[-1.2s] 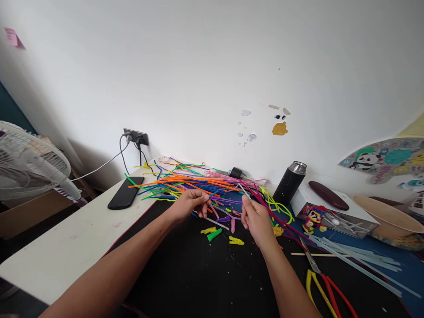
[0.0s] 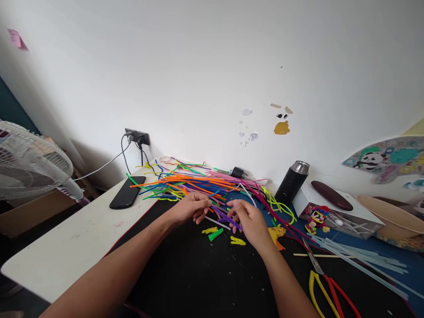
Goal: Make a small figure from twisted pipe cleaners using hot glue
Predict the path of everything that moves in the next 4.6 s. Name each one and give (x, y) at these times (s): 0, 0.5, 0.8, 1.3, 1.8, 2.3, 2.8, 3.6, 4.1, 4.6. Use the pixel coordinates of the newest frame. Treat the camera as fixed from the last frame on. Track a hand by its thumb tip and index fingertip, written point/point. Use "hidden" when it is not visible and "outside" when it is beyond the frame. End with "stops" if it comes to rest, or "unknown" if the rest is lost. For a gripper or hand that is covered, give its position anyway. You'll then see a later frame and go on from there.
purple pipe cleaner: (220, 210) (216, 212) (217, 208) (216, 210) (219, 210) (218, 211) (218, 207) (229, 205) (230, 201) (227, 204)
left hand: (214, 203)/(206, 213) (217, 205)/(208, 217) (219, 209)/(220, 207) (216, 205)/(217, 208) (215, 201)/(216, 201) (215, 201)/(214, 201) (214, 198)/(212, 200) (213, 196)/(212, 194) (218, 200)/(216, 203) (222, 203)/(220, 206)
right hand: (234, 200)/(228, 207) (217, 213)/(216, 223) (219, 210)/(217, 220) (217, 212)/(215, 222) (221, 209)/(218, 218) (221, 209)/(219, 217) (222, 210)/(221, 214) (224, 204)/(222, 204) (228, 201)/(225, 206) (223, 205)/(223, 216)

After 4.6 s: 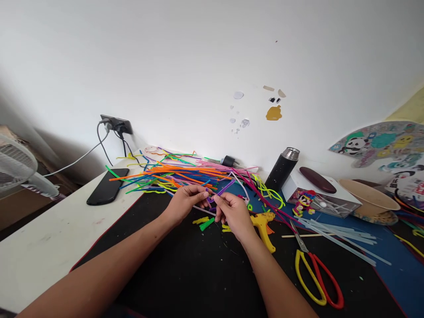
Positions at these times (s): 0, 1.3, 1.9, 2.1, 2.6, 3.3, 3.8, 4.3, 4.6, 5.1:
purple pipe cleaner: (218, 193) (207, 193) (205, 187) (204, 186) (205, 187) (200, 189) stops
right hand: (213, 195)/(214, 206) (212, 196)/(210, 207) (206, 202)/(205, 210) (208, 198)/(206, 209) (211, 196)/(206, 208) (208, 198)/(205, 212) (207, 200)/(208, 213) (208, 198)/(209, 214) (209, 199)/(207, 210) (210, 201)/(213, 217)

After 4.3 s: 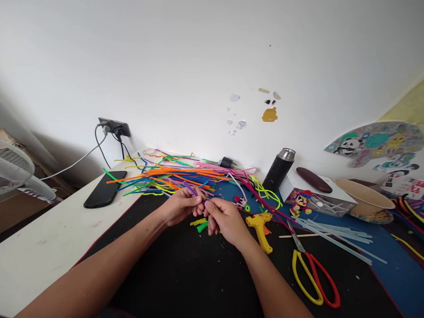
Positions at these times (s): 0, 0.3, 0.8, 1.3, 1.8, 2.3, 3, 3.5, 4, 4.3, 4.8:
purple pipe cleaner: (195, 193) (195, 193) (198, 193) (198, 193) (199, 194) (202, 194) (207, 205) (206, 209) (206, 210) (206, 205) (211, 211)
left hand: (203, 197)/(202, 199) (206, 199)/(204, 200) (208, 198)/(206, 203) (208, 198)/(207, 203) (201, 196)/(207, 197) (204, 195)/(205, 198) (212, 211)/(209, 217) (213, 220)/(210, 226) (213, 221)/(211, 228) (213, 212)/(212, 223) (214, 212)/(211, 212)
right hand: (205, 199)/(206, 215) (206, 201)/(204, 211) (207, 202)/(210, 218) (207, 199)/(211, 217) (209, 197)/(214, 216) (209, 197)/(211, 213) (212, 198)/(215, 212) (206, 202)/(207, 214) (206, 203)/(209, 212) (209, 198)/(208, 206) (210, 199)/(211, 206)

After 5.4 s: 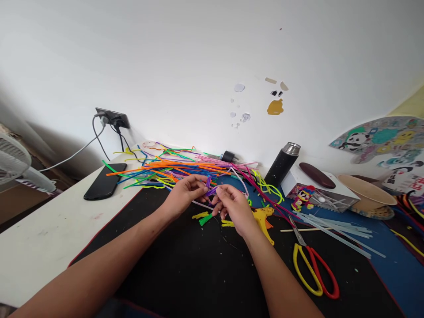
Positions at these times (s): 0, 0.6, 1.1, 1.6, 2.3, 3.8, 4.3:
left hand: (212, 188)/(208, 181) (212, 190)/(207, 193) (213, 189)/(207, 194) (215, 195)/(209, 198) (214, 198)/(217, 189) (213, 195)/(209, 193) (212, 192)/(207, 193)
right hand: (216, 187)/(215, 193) (212, 192)/(216, 199) (211, 192)/(213, 198) (212, 191)/(214, 199) (210, 193)/(214, 204) (211, 191)/(212, 204) (207, 197)/(210, 206)

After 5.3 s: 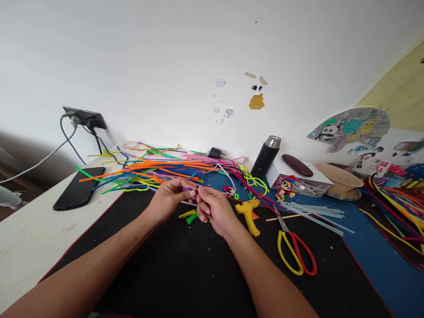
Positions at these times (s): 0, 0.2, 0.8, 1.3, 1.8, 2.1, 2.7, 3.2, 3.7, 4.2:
left hand: (199, 195)/(195, 192) (199, 193)/(194, 192) (196, 190)/(195, 193) (198, 189)/(196, 191) (197, 190)/(194, 192) (199, 194)/(199, 195) (195, 192)/(195, 201) (195, 195)/(198, 200) (195, 193)/(198, 198) (189, 192)/(197, 193)
right hand: (199, 185)/(200, 201) (197, 186)/(199, 202) (197, 192)/(198, 204) (199, 189)/(198, 201) (199, 189)/(199, 202) (201, 187)/(203, 202) (199, 191)/(202, 205) (196, 196)/(200, 204) (197, 192)/(201, 205) (199, 190)/(200, 203)

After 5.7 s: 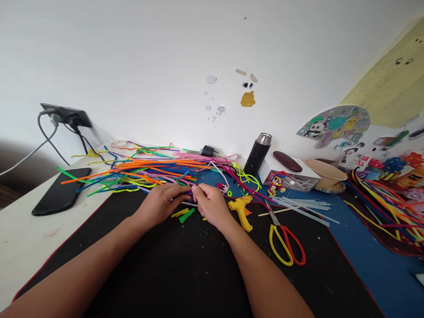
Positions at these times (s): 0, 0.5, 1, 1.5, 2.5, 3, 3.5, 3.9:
left hand: (188, 194)/(192, 193) (186, 194)/(188, 199) (190, 195)/(189, 202) (189, 193)/(192, 190) (188, 190)/(193, 192) (184, 191)/(186, 197) (183, 182)/(189, 186) (183, 186)/(189, 187)

